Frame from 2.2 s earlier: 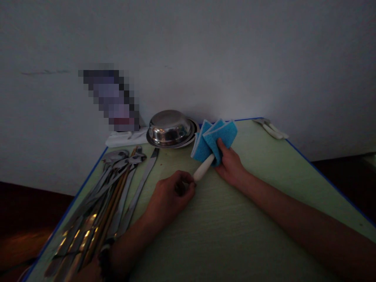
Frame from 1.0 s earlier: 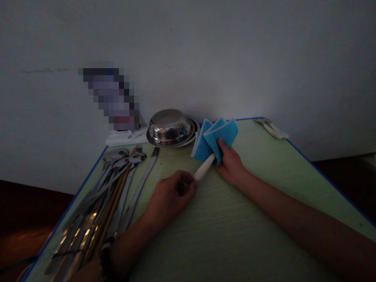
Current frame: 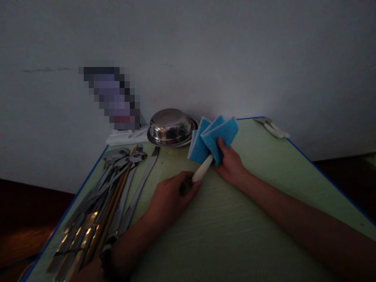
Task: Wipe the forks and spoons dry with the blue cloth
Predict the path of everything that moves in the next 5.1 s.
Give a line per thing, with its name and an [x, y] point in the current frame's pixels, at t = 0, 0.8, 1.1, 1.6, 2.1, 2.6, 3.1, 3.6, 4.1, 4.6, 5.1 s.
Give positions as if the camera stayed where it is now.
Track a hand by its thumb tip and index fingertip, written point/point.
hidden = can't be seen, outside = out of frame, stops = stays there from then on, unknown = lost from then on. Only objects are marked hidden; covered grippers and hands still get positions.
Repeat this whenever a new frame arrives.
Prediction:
blue cloth: [213, 138] [219, 135] [208, 141] [200, 147] [204, 145] [207, 173] [201, 180] [206, 176] [209, 176] [209, 167] [212, 169]
white-handled fork: [207, 164] [193, 165] [183, 152] [198, 170] [209, 167] [214, 175] [219, 184] [226, 177] [229, 177] [207, 191] [209, 196]
left hand: [199, 184]/[196, 180] [186, 179]/[181, 195] [180, 169]/[179, 183] [200, 189]/[193, 192] [193, 183]/[190, 196] [171, 169]/[178, 177] [178, 167]/[177, 182] [184, 172]/[183, 183] [189, 174]/[185, 188] [179, 165]/[180, 185] [185, 172]/[183, 191]
right hand: [218, 137]/[212, 137] [225, 133]/[219, 131] [222, 134]/[208, 134] [204, 154]/[196, 151] [208, 148]/[203, 147] [207, 165]/[203, 167] [199, 174]/[206, 180] [210, 174]/[209, 176] [215, 173]/[203, 168] [218, 158]/[211, 154] [217, 153]/[211, 150]

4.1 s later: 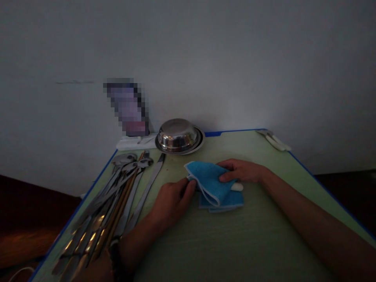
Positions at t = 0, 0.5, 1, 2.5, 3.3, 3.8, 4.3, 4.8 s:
blue cloth: [213, 185] [214, 176] [216, 178] [223, 180] [222, 176] [227, 172] [221, 165] [227, 160]
white-handled fork: [233, 186] [212, 199] [214, 205] [211, 199] [211, 195] [210, 196] [211, 200] [212, 201]
left hand: [195, 182]/[191, 196] [186, 173]/[186, 192] [192, 180]/[189, 198] [187, 172]/[186, 193] [186, 173]/[187, 191] [187, 174]/[186, 194] [190, 176]/[187, 195] [192, 177]/[188, 195]
right hand: [220, 182]/[208, 176] [223, 167]/[216, 163] [221, 163]/[216, 159] [227, 167]/[217, 164] [222, 156]/[214, 155] [228, 148]/[232, 143] [218, 189]/[223, 176] [235, 185]/[228, 179]

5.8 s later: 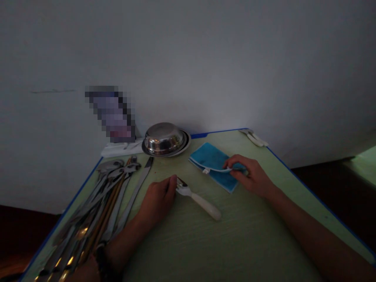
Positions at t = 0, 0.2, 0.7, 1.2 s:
blue cloth: [216, 164] [216, 165] [219, 167] [224, 163]
white-handled fork: [197, 199] [198, 198] [199, 199] [198, 183]
right hand: [231, 172]/[228, 170] [237, 165]/[237, 163] [234, 162]/[232, 160] [236, 162]/[236, 159]

